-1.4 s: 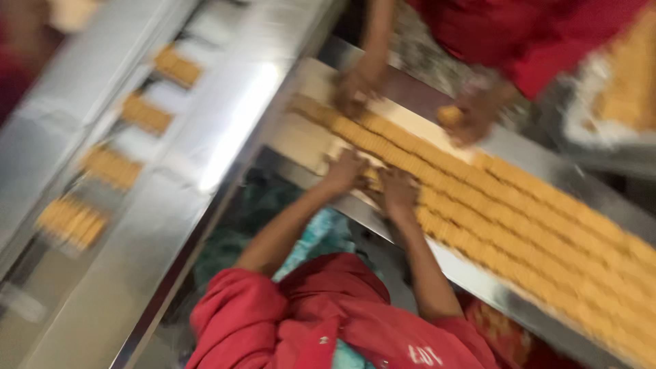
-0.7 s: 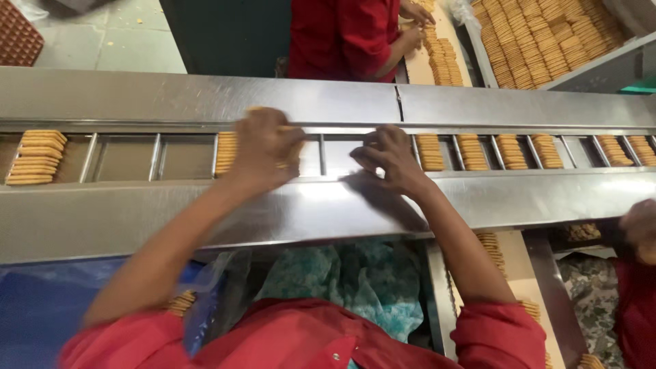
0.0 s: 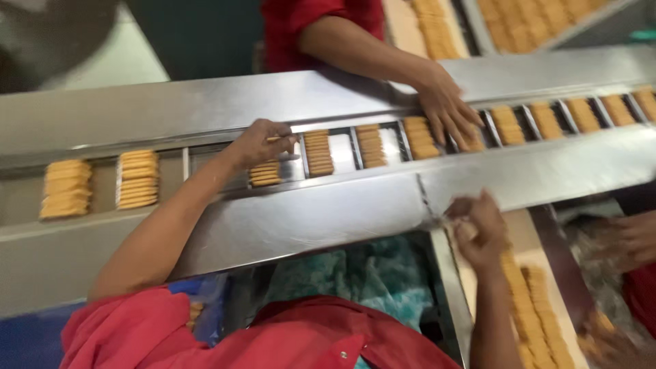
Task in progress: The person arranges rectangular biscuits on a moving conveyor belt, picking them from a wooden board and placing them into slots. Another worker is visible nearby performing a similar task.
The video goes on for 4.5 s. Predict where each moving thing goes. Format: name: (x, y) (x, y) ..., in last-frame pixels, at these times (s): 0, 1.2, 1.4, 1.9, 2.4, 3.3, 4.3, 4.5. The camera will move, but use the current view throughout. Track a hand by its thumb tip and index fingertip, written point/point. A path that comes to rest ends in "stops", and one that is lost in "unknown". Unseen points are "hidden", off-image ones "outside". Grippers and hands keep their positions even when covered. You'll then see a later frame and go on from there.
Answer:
stack of biscuits: hidden (503, 329) (495, 318) (471, 242) (370, 140) hidden hidden hidden
stack of biscuits: hidden (521, 368) (510, 342) (495, 258) (417, 122) hidden hidden hidden
stack of biscuits: hidden hidden hidden hidden hidden (528, 309) (515, 271) (404, 190)
stack of biscuits: hidden hidden hidden hidden hidden (544, 344) (537, 293) (452, 214)
left hand: (298, 145)/(292, 147) (486, 323)/(513, 315) (485, 324)/(503, 310) (468, 263)/(479, 232) (374, 155)/(381, 142) (505, 324)/(539, 313) (520, 294)/(532, 265) (417, 213)/(433, 189)
right hand: (454, 221)/(452, 218) outside (480, 354)/(519, 337) (469, 268)/(503, 246) (396, 123)/(415, 110) (508, 338)/(553, 360) (514, 296)/(541, 280) (434, 224)/(457, 196)

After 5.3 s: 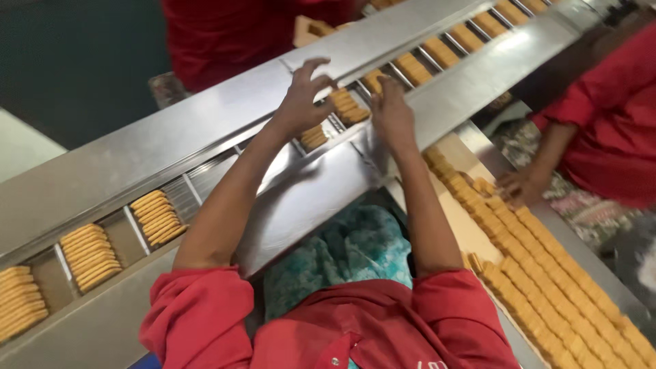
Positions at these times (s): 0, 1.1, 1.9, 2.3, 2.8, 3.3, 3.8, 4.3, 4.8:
stack of biscuits: hidden (460, 236) (447, 214) (433, 207) (440, 212) (443, 220) (378, 100) (331, 77) hidden
stack of biscuits: hidden (499, 269) (471, 230) (461, 229) (461, 231) (460, 233) (415, 112) (350, 59) hidden
left hand: (334, 103)/(336, 89) (445, 218)/(460, 209) (445, 210)/(452, 196) (422, 195)/(432, 190) (427, 212)/(431, 201) (440, 228)/(448, 209) (380, 120)/(391, 92) (338, 92)/(341, 73) (431, 98)/(445, 71)
right hand: (372, 93)/(380, 74) (497, 287)/(523, 276) (452, 239)/(477, 223) (450, 240)/(473, 225) (449, 239)/(471, 225) (445, 237)/(466, 224) (400, 128)/(422, 96) (336, 47)/(351, 30) (418, 213)/(447, 187)

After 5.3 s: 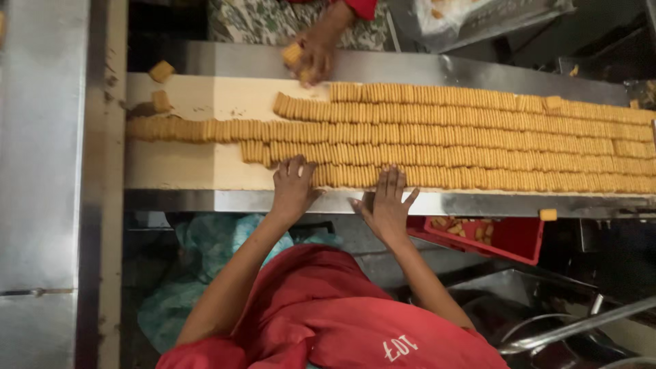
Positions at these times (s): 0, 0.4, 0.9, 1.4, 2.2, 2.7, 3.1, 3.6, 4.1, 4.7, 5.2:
stack of biscuits: (323, 175) (331, 184) (319, 194) (327, 199) outside outside outside hidden hidden hidden hidden
stack of biscuits: (361, 176) (358, 184) (343, 194) (345, 200) outside outside hidden hidden hidden hidden hidden
stack of biscuits: hidden hidden hidden hidden hidden hidden hidden (225, 176) (211, 205) (137, 311) outside
stack of biscuits: hidden hidden hidden hidden hidden hidden hidden (268, 175) (248, 201) (160, 298) outside
left hand: (323, 193)/(315, 163) (332, 200)/(333, 174) (326, 210)/(316, 180) (333, 214)/(323, 194) outside outside outside (222, 197)/(219, 166) (215, 216)/(199, 194) (166, 313)/(128, 295) outside
right hand: (353, 203)/(385, 173) (359, 206)/(373, 177) (339, 214)/(349, 183) (334, 219)/(343, 188) outside outside outside (282, 206)/(288, 169) (258, 213)/(248, 180) (162, 313)/(133, 298) outside

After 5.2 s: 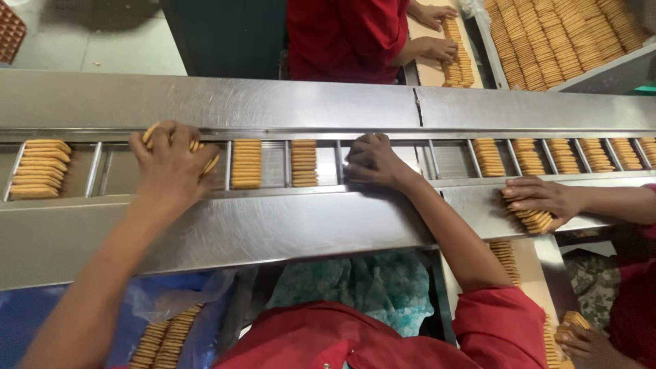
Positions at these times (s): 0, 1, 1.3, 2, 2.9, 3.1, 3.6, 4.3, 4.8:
stack of biscuits: hidden hidden outside outside (168, 128) (219, 157) hidden hidden hidden
stack of biscuits: hidden hidden outside outside (347, 148) (381, 156) hidden hidden hidden
stack of biscuits: hidden hidden hidden hidden hidden hidden hidden (496, 292) (486, 280)
stack of biscuits: hidden hidden hidden hidden hidden hidden hidden (511, 326) (514, 298)
left hand: (213, 174)/(214, 152) (513, 329)/(530, 320) (517, 355)/(538, 353) outside (215, 163)/(217, 136) (230, 179)/(234, 161) (404, 255)/(413, 241) (482, 297)/(507, 284) (491, 301)/(493, 273)
right hand: (348, 173)/(348, 167) outside outside outside (339, 171)/(339, 159) (383, 149)/(381, 142) (463, 281)/(487, 267) (500, 334)/(529, 331) (496, 296)/(521, 285)

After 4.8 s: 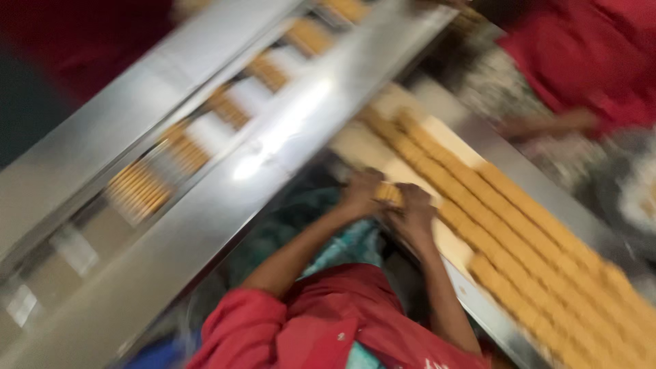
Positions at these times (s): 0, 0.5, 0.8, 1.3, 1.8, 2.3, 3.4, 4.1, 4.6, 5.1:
stack of biscuits: (379, 191) (64, 245) (63, 246) hidden hidden hidden hidden hidden hidden hidden
stack of biscuits: (397, 196) (148, 193) (144, 198) hidden hidden hidden hidden hidden hidden hidden
stack of biscuits: hidden hidden hidden hidden (493, 291) (467, 286) (15, 276) hidden hidden hidden
stack of biscuits: hidden hidden hidden hidden (518, 319) (492, 306) (133, 221) hidden hidden hidden
stack of biscuits: hidden hidden hidden hidden hidden hidden hidden (429, 227) (421, 247) (369, 232)
stack of biscuits: hidden hidden hidden hidden hidden hidden hidden (447, 244) (441, 264) (425, 223)
left hand: (392, 206)/(382, 180) (118, 241)/(88, 223) (119, 250)/(103, 237) (257, 151)/(252, 145) (477, 303)/(503, 283) (462, 301)/(471, 279) (83, 284)/(69, 260) (365, 233)/(378, 215) (414, 257)/(428, 231) (380, 249)/(380, 219)
right hand: (383, 205)/(395, 180) (164, 218)/(127, 198) (135, 215)/(137, 206) (397, 245)/(415, 225) (482, 324)/(531, 326) (471, 309)/(498, 297) (128, 245)/(130, 233) (421, 270)/(460, 256) (426, 272)/(450, 248) (414, 229)/(428, 203)

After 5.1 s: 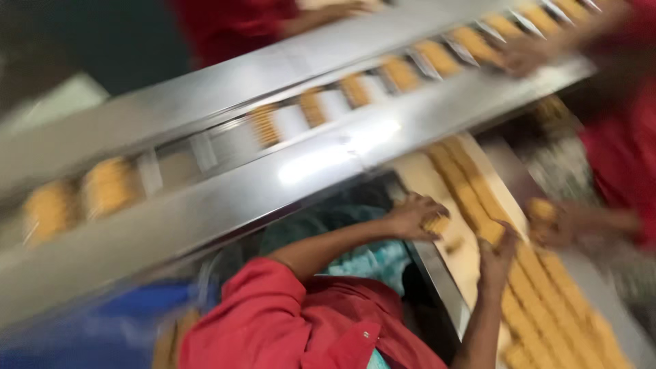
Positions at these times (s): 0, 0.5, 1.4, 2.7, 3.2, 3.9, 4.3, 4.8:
stack of biscuits: (435, 222) (98, 175) hidden hidden hidden hidden hidden hidden
stack of biscuits: (492, 235) (263, 149) hidden hidden hidden hidden hidden hidden
stack of biscuits: hidden hidden hidden outside (494, 306) (164, 171) (266, 168) hidden
stack of biscuits: hidden hidden hidden outside (521, 341) (272, 162) (322, 154) hidden
left hand: (439, 243)/(447, 217) (160, 194)/(149, 165) (412, 198)/(414, 190) outside (512, 354)/(527, 319) (198, 195)/(197, 174) (302, 179)/(307, 160) (457, 220)/(473, 204)
right hand: (479, 236)/(501, 217) (261, 170)/(258, 161) (427, 336)/(433, 321) outside (503, 343)/(534, 329) (246, 182)/(245, 173) (361, 215)/(361, 213) (492, 319)/(546, 321)

